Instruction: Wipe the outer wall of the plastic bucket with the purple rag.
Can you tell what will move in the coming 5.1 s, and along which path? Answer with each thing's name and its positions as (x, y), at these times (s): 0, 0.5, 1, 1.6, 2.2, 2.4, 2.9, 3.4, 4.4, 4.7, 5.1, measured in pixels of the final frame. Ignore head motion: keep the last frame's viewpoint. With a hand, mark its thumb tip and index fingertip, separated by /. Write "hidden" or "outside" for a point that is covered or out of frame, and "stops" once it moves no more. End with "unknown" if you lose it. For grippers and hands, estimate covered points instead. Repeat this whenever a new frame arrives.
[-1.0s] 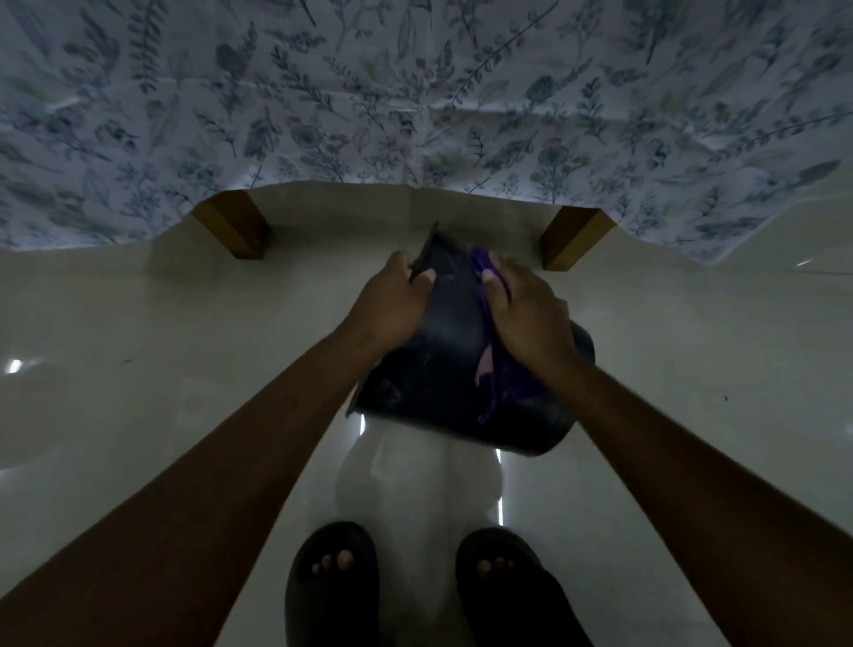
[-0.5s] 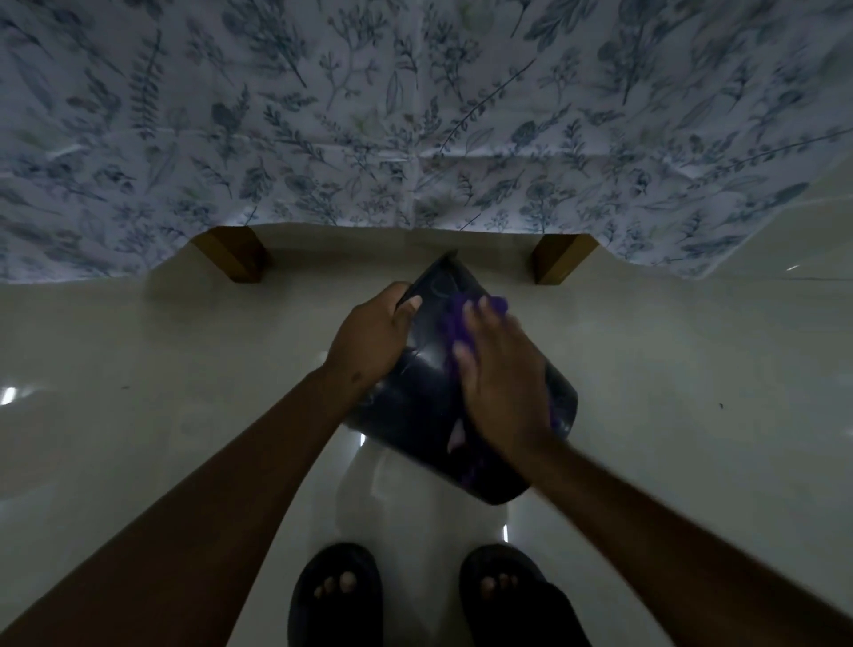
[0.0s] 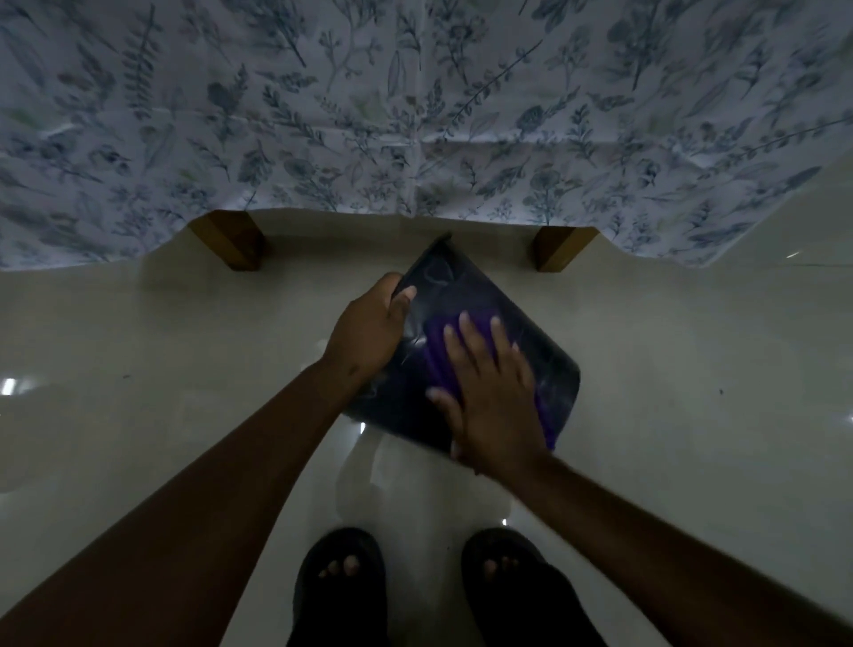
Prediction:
black plastic bucket: (460, 358) (468, 350) (462, 366) (458, 366) (464, 357) (458, 370) (464, 357) (456, 361) (467, 355) (457, 374) (453, 374)
purple rag: (482, 374) (488, 365) (512, 338) (484, 341) (473, 389) (489, 347) (485, 368) (502, 338) (464, 391) (519, 354) (482, 386)
left hand: (411, 282)/(411, 295) (427, 259)/(423, 278) (408, 292)/(399, 313) (411, 283)/(402, 307) (427, 268)/(417, 292) (421, 278)/(410, 303) (436, 261)/(427, 284) (427, 282)/(425, 286) (444, 263)/(435, 273) (420, 284)/(416, 302) (415, 286)/(411, 307)
right hand: (434, 384)/(453, 327) (432, 377)/(463, 321) (494, 269)/(492, 289) (448, 298)/(475, 277) (417, 411)/(451, 352) (454, 323)/(479, 290) (435, 371)/(469, 320) (477, 262)/(481, 275) (423, 425)/(430, 362) (500, 282)/(493, 298) (425, 392)/(459, 332)

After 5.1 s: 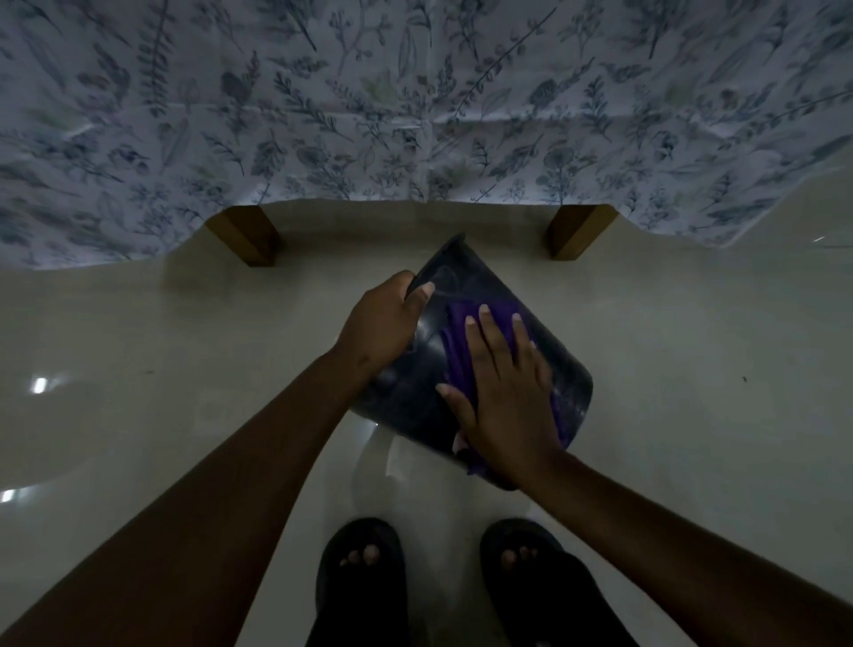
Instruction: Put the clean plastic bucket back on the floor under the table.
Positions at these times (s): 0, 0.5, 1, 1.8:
black plastic bucket: (469, 365) (442, 348) (470, 330) (453, 344)
purple rag: (498, 376) (558, 332) (650, 217) (555, 341)
left hand: (429, 278)/(425, 299) (453, 347)/(435, 343) (468, 444)/(473, 442) (441, 466)/(442, 456)
right hand: (441, 383)/(474, 323) (572, 281)/(558, 279) (658, 205)/(660, 136) (563, 381)/(558, 321)

